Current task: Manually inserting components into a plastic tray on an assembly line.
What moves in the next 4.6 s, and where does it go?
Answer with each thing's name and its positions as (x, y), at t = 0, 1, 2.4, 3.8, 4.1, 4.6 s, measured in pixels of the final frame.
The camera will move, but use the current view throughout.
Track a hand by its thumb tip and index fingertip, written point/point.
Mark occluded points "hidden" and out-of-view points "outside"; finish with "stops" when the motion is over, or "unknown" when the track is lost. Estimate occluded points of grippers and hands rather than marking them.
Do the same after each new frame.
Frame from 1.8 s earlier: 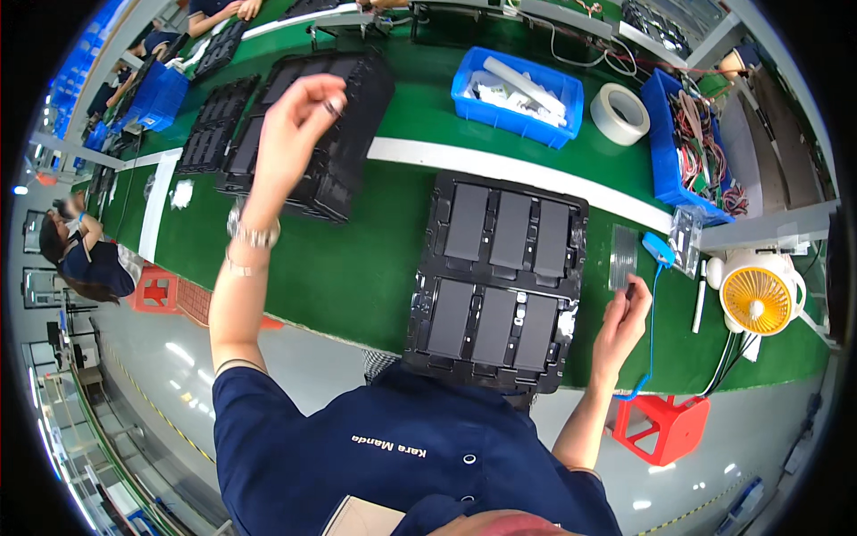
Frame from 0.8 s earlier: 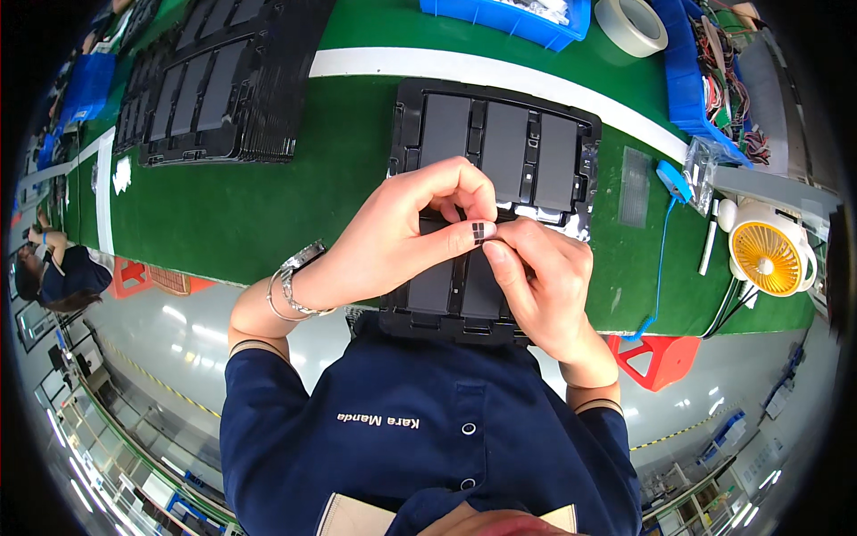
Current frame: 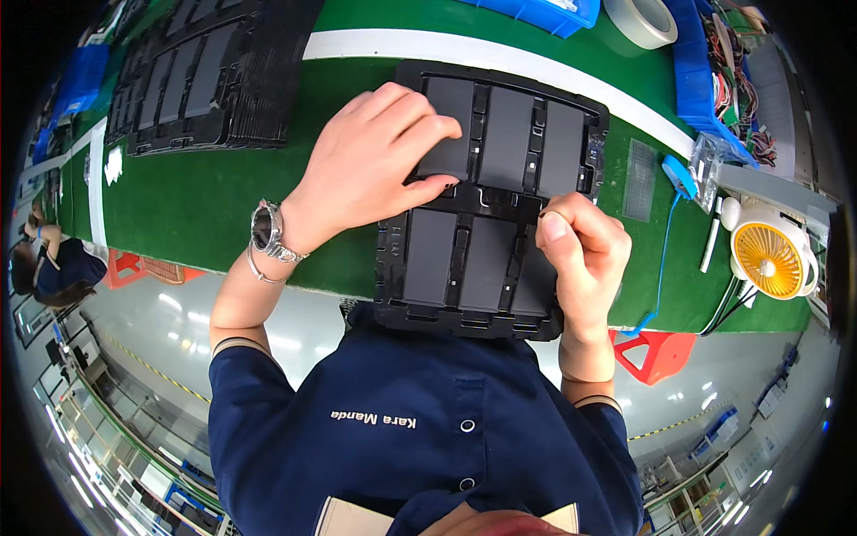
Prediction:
dark gray rectangular panel: (446, 126) (469, 159) (469, 165) (447, 120) stops
left hand: (431, 168)/(446, 128) (464, 240)/(480, 224) (465, 245)/(477, 222) (482, 219)/(507, 146) (484, 218)/(516, 142) (495, 220)/(519, 138)
right hand: (536, 216)/(542, 236) (505, 223)/(503, 230) (497, 218)/(501, 228) (499, 226)/(502, 229) stops

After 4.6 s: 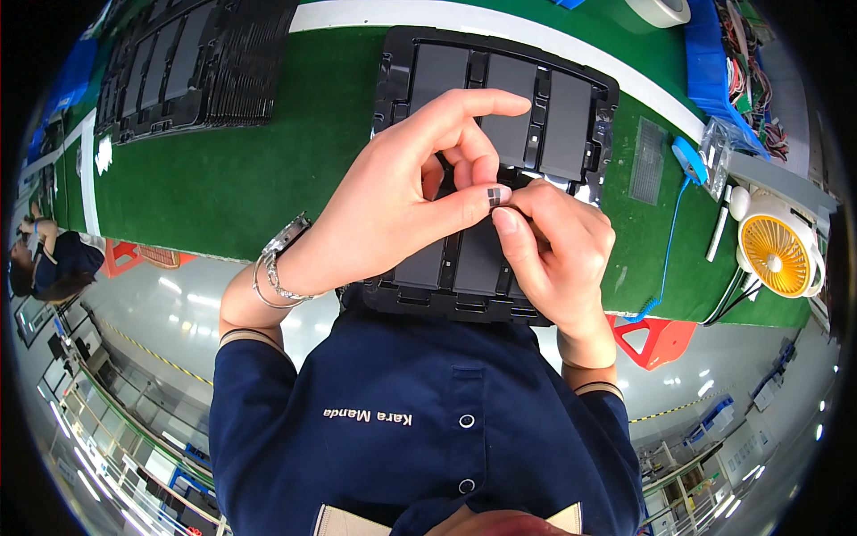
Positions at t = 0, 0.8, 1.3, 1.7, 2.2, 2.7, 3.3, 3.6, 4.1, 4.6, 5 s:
dark gray rectangular panel: (508, 118) (512, 104) (517, 123) (494, 135) (503, 140) (503, 139) (503, 103) (504, 109) (498, 87) stops
left hand: (492, 198)/(520, 108) (497, 149)/(530, 108) (511, 191)/(518, 130) (498, 204)/(512, 190) (492, 214)/(503, 200) (493, 214)/(501, 199) (491, 136)/(502, 97) (498, 156)/(530, 85) (513, 202)/(555, 127) (510, 207)/(562, 128) (518, 211)/(565, 138)
right hand: (493, 209)/(506, 210) (594, 197)/(588, 210) (559, 197)/(554, 201) (531, 202)/(528, 206) (526, 201)/(524, 208) (525, 199)/(523, 207) (579, 180)/(573, 189) (592, 188)/(585, 194) (531, 212)/(535, 213) (526, 219)/(535, 222) (528, 219)/(543, 225)

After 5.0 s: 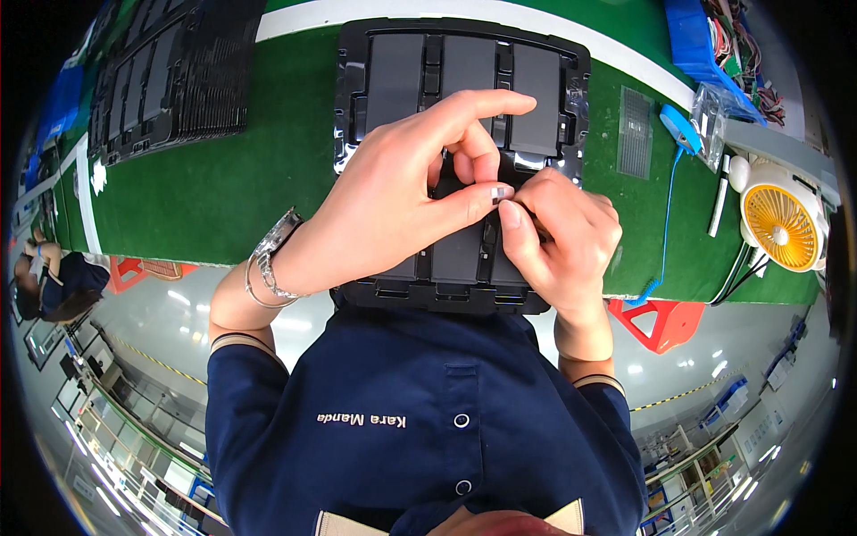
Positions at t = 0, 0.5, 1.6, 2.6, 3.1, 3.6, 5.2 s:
dark gray rectangular panel: (536, 99) (542, 104) (495, 125) (496, 125) (497, 126) (509, 86) (535, 100)
left hand: (485, 192)/(527, 109) (525, 140)/(562, 95) (484, 219)/(506, 189) (476, 219)/(498, 183) (476, 216)/(494, 180) (495, 134)/(508, 123) (472, 219)/(548, 161)
right hand: (498, 200)/(516, 206) (601, 189)/(600, 204) (535, 191)/(524, 198) (523, 186)/(514, 199) (517, 183)/(515, 194) (606, 169)/(588, 175) (505, 234)/(515, 238)

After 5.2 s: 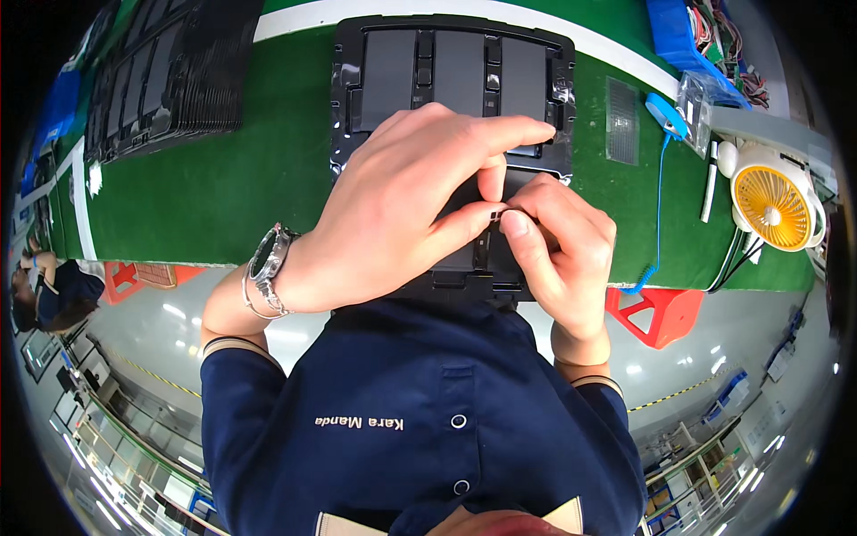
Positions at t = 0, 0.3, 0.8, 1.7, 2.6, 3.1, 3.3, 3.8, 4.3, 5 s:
dark gray rectangular panel: (389, 230) (389, 230) (389, 230) (395, 176) (411, 181) (413, 181) (415, 181) (392, 211) (394, 210) hidden
left hand: (466, 201)/(536, 137) (428, 222)/(462, 167) (385, 270)/(382, 202) (399, 255)/(427, 229) (404, 263)/(413, 250) (406, 263)/(415, 250) (404, 263)/(420, 244) (379, 259)/(389, 202) (396, 254)/(390, 168) (407, 258)/(412, 142)
right hand: (499, 213)/(509, 218) (502, 226)/(521, 233) (497, 233)/(509, 247) (456, 236)/(457, 240) (447, 239)/(452, 240) (449, 240)/(453, 240) (446, 240)/(450, 241) (477, 214)/(487, 221) (435, 254)/(443, 253) (429, 259)/(451, 263)

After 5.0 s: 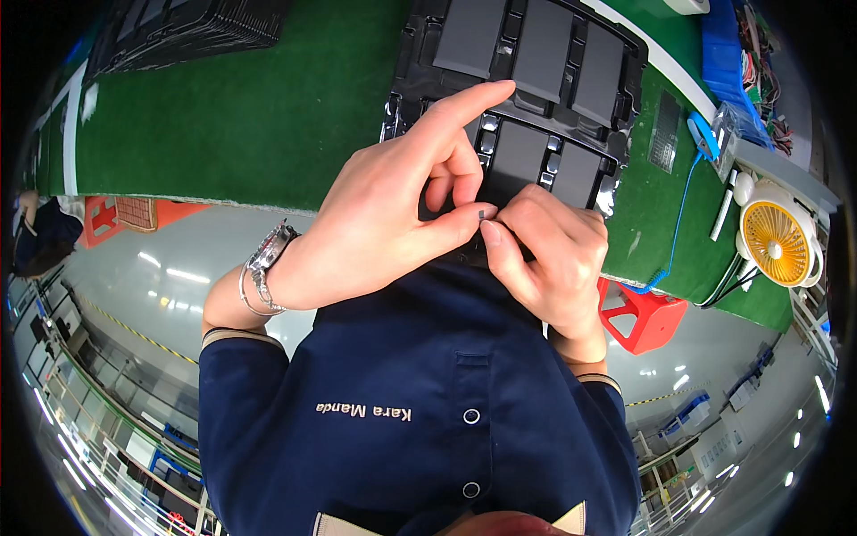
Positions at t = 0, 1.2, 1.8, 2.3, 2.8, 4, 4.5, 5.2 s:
dark gray rectangular panel: (517, 161) (518, 188) (507, 139) (511, 135) (515, 137) (509, 177) (519, 141) (519, 141)
left hand: (462, 214)/(498, 89) (514, 229)/(514, 131) (512, 209)/(527, 199) (506, 209)/(515, 199) (503, 209)/(520, 193) (470, 215)/(512, 123) (493, 212)/(548, 99) (529, 247)/(584, 198)
right hand: (483, 219)/(507, 228) (581, 213)/(578, 227) (543, 214)/(540, 218) (539, 200)/(532, 209) (541, 199)/(531, 207) (592, 197)/(582, 204) (519, 224)/(534, 229) (610, 216)/(610, 229)

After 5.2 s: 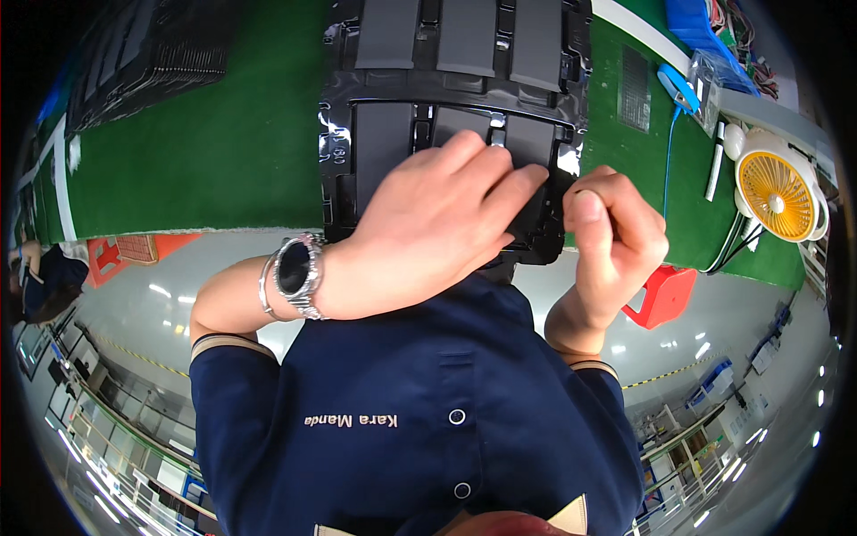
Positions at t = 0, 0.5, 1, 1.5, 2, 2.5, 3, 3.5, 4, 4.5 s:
dark gray rectangular panel: (528, 163) (541, 177) (510, 133) (482, 132) (484, 131) (484, 134) (456, 134) (465, 135) (475, 129) (482, 127)
left hand: (493, 233)/(541, 172) (519, 220)/(536, 121) (487, 205)/(453, 76) (476, 214)/(494, 188) (469, 216)/(493, 182) (463, 221)/(487, 184) (463, 202)/(486, 179) (474, 208)/(490, 186) (477, 214)/(486, 187) (480, 212)/(484, 179)
right hand: (567, 188)/(572, 202) (635, 198)/(627, 210) (555, 197)/(555, 206) (520, 190)/(515, 200) (519, 189)/(511, 198) (518, 190)/(511, 200) (621, 135)/(618, 143) (570, 176)/(557, 176) (510, 192)/(508, 197) (509, 188)/(505, 192)

